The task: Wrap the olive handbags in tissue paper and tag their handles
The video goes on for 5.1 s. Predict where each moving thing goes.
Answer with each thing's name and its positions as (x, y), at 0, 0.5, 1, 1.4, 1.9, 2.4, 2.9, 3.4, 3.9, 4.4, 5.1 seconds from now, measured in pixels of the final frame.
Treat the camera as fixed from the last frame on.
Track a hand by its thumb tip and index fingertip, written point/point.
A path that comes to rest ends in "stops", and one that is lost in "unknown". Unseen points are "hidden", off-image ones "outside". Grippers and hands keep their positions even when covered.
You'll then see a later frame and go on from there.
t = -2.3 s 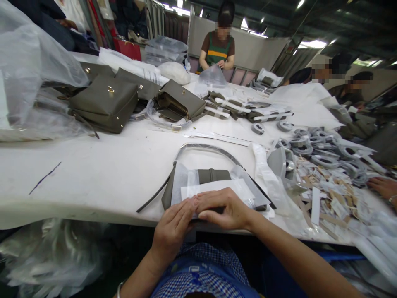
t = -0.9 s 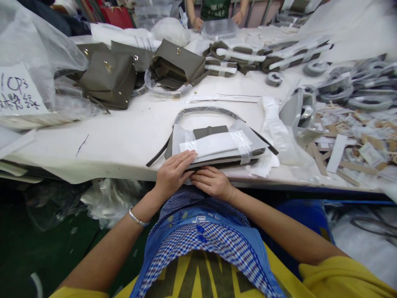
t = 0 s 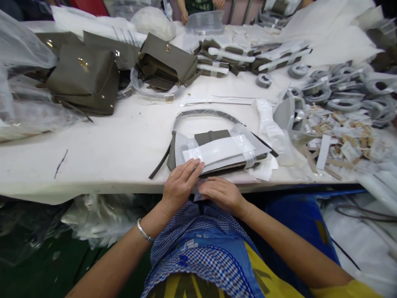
left hand: (196, 177)/(204, 164) (198, 176)/(206, 163) (195, 179)/(205, 166) (196, 181)/(203, 170) (195, 181)/(199, 173) (195, 181)/(199, 168) (198, 182)/(202, 167) (198, 183)/(202, 168) (198, 183)/(203, 168) (198, 182)/(200, 166) (195, 178)/(197, 160)
right hand: (207, 196)/(200, 194) (206, 198)/(200, 198) (212, 185)/(203, 187) (205, 176)/(200, 176) (200, 164)/(201, 164) (198, 160)/(200, 158) unknown

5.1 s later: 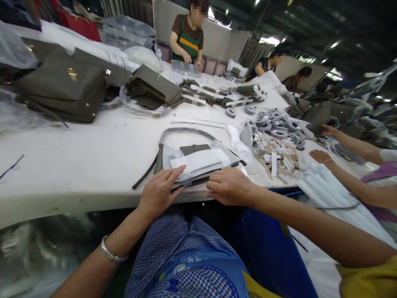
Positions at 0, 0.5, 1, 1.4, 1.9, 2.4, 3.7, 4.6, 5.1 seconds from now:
left hand: (181, 185)/(185, 166) (180, 188)/(185, 166) (186, 186)/(185, 165) (184, 186)/(183, 167) (185, 186)/(182, 174) (184, 185)/(184, 174) (160, 162)/(150, 151) unknown
right hand: (207, 193)/(214, 191) (189, 185)/(193, 182) (188, 180)/(189, 179) (190, 177)/(187, 175) (186, 171)/(187, 170) (182, 169)/(184, 158) (226, 152)/(227, 145) (275, 130)/(275, 126) (272, 133)/(275, 134)

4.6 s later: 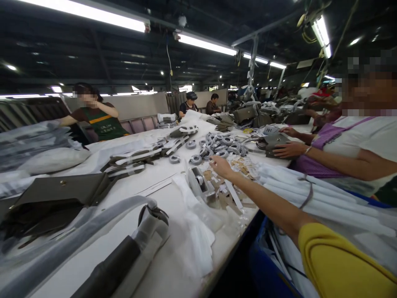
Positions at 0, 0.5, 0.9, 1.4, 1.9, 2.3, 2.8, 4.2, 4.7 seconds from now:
coiled strap wrapped in tissue: hidden hidden (214, 142) (101, 289) outside outside (45, 276) outside outside
small cardboard strip: hidden hidden hidden hidden hidden hidden (233, 193) (228, 197) (176, 254)
right hand: (210, 163)/(209, 158) (216, 158)/(219, 157) (212, 147)/(214, 144) outside outside outside (233, 201)/(237, 194) (234, 202)/(236, 202) (193, 269)/(187, 261)

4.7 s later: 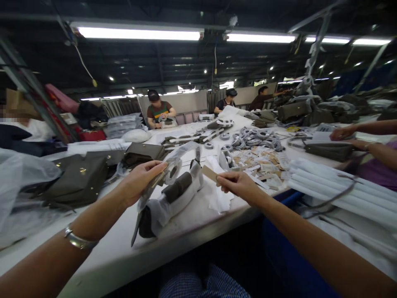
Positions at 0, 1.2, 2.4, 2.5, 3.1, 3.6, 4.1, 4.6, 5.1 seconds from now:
olive handbag wrapped in tissue: (171, 199) (167, 204) (163, 204) (163, 204) (172, 197) (172, 205) (171, 201) stops
small cardboard strip: (210, 174) (176, 173) (166, 165) (166, 164) (169, 169) (161, 169) stops
left hand: (170, 164)/(169, 168) (170, 167)/(168, 166) (166, 170)/(167, 162) (165, 169)/(167, 163) (166, 181)/(168, 160) (168, 174)/(163, 164) (166, 169)/(161, 162) stops
right hand: (219, 178)/(215, 182) (167, 163)/(166, 167) unknown

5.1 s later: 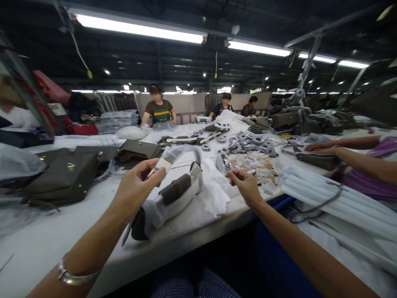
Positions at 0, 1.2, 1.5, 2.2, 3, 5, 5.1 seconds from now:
olive handbag wrapped in tissue: (169, 199) (162, 206) (164, 205) (169, 207) (171, 207) (179, 187) (179, 187)
small cardboard strip: (163, 166) (163, 169) (165, 172) (167, 170) (158, 169) (182, 171) (182, 171)
left hand: (165, 169)/(161, 162) (166, 168)/(163, 168) (165, 169)/(161, 169) (168, 168)/(162, 167) (158, 164)/(156, 163) (162, 200)/(152, 183) (172, 189)/(163, 172)
right hand: (226, 172)/(226, 175) (168, 169)/(171, 179) (172, 176)/(169, 180) (170, 175)/(166, 173) (159, 160)/(160, 167) (258, 150)/(255, 152) (258, 143)/(254, 145)

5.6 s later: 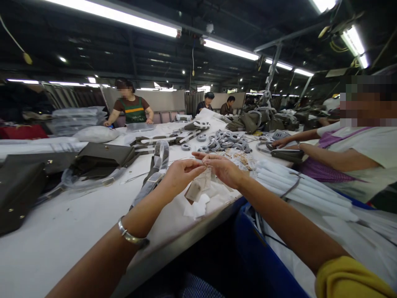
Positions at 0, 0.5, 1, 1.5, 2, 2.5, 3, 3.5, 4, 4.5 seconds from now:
paper hang tags on a string: (195, 191) (204, 197) (198, 193) (200, 203) (188, 209) (195, 213) (177, 214) (180, 208) (162, 212) (153, 209)
left hand: (208, 167)/(207, 169) (207, 175)/(205, 176) (197, 169)/(196, 172) (200, 165)/(195, 175) (198, 161)/(192, 173) (190, 172)/(187, 181) (180, 161)/(180, 173) (131, 181)/(133, 186) (148, 198)/(157, 189) (114, 187)/(123, 180)
right hand: (205, 162)/(204, 166) (201, 170)/(201, 176) (199, 186)/(195, 164) (206, 175)/(197, 174) (194, 193)/(190, 187) (194, 203)/(183, 186) (181, 193)/(171, 178) (167, 201)/(168, 206) (146, 191)/(147, 197) (156, 197)/(156, 194)

